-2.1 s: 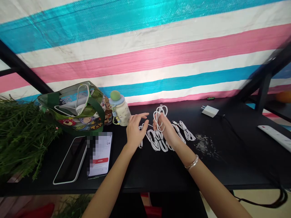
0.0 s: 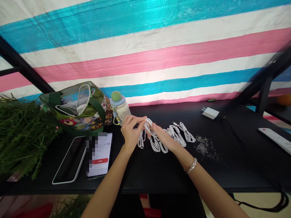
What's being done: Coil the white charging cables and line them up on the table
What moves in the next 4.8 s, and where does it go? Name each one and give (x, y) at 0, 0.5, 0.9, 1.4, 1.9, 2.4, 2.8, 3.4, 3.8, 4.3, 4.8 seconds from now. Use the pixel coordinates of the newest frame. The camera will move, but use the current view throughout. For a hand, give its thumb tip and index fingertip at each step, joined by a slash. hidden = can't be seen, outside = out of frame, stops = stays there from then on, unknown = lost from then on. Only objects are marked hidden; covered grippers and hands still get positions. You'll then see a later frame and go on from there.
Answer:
white charging cable: (148, 126) (163, 118) (168, 117) (176, 114) (166, 117) (162, 119) (152, 124) (153, 123) (153, 124) (152, 128) (153, 123)
left hand: (144, 117)/(146, 119) (144, 121)/(149, 118) (143, 122)/(151, 119) (147, 121)/(151, 120) (145, 119)/(150, 119) (147, 119)/(148, 119) (147, 120)/(149, 121) (146, 119)/(149, 121) (150, 122)/(152, 124) (149, 121)/(151, 121) (148, 122)/(148, 118)
right hand: (152, 121)/(146, 134) (170, 110)/(155, 121) (176, 108)/(160, 119) (181, 104)/(171, 113) (171, 104)/(160, 116) (168, 109)/(157, 119) (152, 119)/(147, 130) (148, 123)/(145, 127) (145, 132)/(144, 126) (141, 138)/(142, 130) (144, 129)/(147, 126)

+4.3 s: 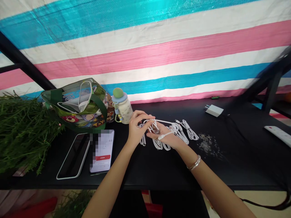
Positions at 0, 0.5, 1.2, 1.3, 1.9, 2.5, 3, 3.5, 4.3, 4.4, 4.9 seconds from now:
white charging cable: (155, 125) (156, 120) (154, 121) (154, 121) (155, 119) (157, 119) (156, 119) (156, 120) (166, 117) (168, 117) (174, 115)
left hand: (151, 118)/(154, 118) (150, 119)/(150, 115) (146, 118)/(151, 114) (146, 118)/(151, 114) (149, 118)/(150, 116) (151, 120)/(150, 118) (150, 119)/(150, 118) (148, 119)/(150, 117) (147, 116)/(151, 119) (144, 116)/(149, 118) (157, 125)/(158, 125)
right hand: (143, 135)/(144, 127) (146, 126)/(149, 123) (149, 125)/(147, 123) (149, 125)/(147, 122) (152, 118)/(150, 122) (149, 122)/(151, 123) (150, 120)/(151, 123) (150, 121)/(149, 121) (166, 108)/(161, 116) (168, 108)/(163, 115) (172, 105)/(171, 111)

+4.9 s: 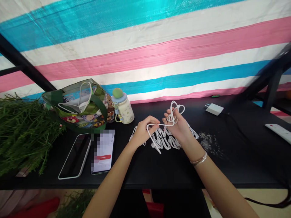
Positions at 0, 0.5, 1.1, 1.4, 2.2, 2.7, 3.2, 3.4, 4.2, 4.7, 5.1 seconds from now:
white charging cable: (173, 114) (175, 113) (170, 114) (173, 115) (172, 115) (163, 115) (161, 117) (159, 118) (163, 118) (163, 122) (163, 119)
left hand: (157, 124)/(158, 124) (159, 129)/(162, 126) (158, 129)/(160, 130) (163, 130)/(163, 128) (170, 134)/(169, 124) (151, 116)/(151, 119) (162, 121)/(157, 127) (154, 115)/(152, 122) (151, 133)/(148, 146) (161, 109)/(157, 120) (151, 107)/(150, 114)
right hand: (172, 104)/(171, 110) (170, 106)/(172, 108) (163, 111)/(164, 107) (167, 109)/(171, 108) (166, 111)/(169, 110) (159, 112)/(160, 111) (156, 115)/(156, 114) (153, 117)/(154, 116) (157, 115)/(159, 115) (155, 117)/(157, 119) (159, 112)/(155, 115)

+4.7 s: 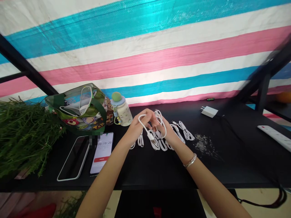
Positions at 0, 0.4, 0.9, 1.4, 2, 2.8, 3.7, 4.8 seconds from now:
left hand: (155, 111)/(153, 122) (147, 110)/(147, 116) (147, 113)/(148, 119) (149, 116)/(153, 123) (148, 119)/(153, 124) (144, 116)/(148, 120) (146, 117)/(150, 121) (150, 120)/(154, 123)
right hand: (151, 120)/(153, 121) (155, 114)/(152, 118) (155, 115)/(154, 120) (150, 119)/(150, 118) (148, 120)/(150, 117) (152, 120)/(151, 116) (154, 116)/(155, 117) (155, 115)/(155, 115)

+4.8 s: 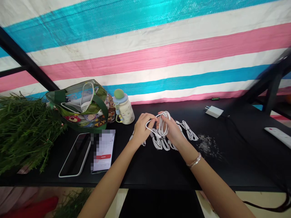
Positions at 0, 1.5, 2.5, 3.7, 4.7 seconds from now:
left hand: (153, 118)/(157, 122) (161, 126)/(164, 127) (163, 129)/(163, 129) (165, 128)/(165, 129) (169, 126)/(167, 126)
right hand: (159, 114)/(159, 114) (170, 109)/(161, 115) (161, 113)/(161, 117) (163, 112)/(156, 114) (160, 115)/(152, 114)

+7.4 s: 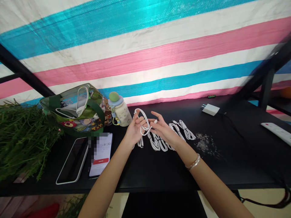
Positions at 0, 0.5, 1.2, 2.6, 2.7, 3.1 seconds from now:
left hand: (136, 115)/(138, 112) (136, 113)/(138, 106) (137, 114)/(138, 107) (136, 113)/(135, 106) (136, 113)/(136, 106) (138, 114)/(139, 106)
right hand: (148, 123)/(149, 113) (151, 119)/(154, 114) (144, 127)/(149, 126) (145, 125)/(147, 127) stops

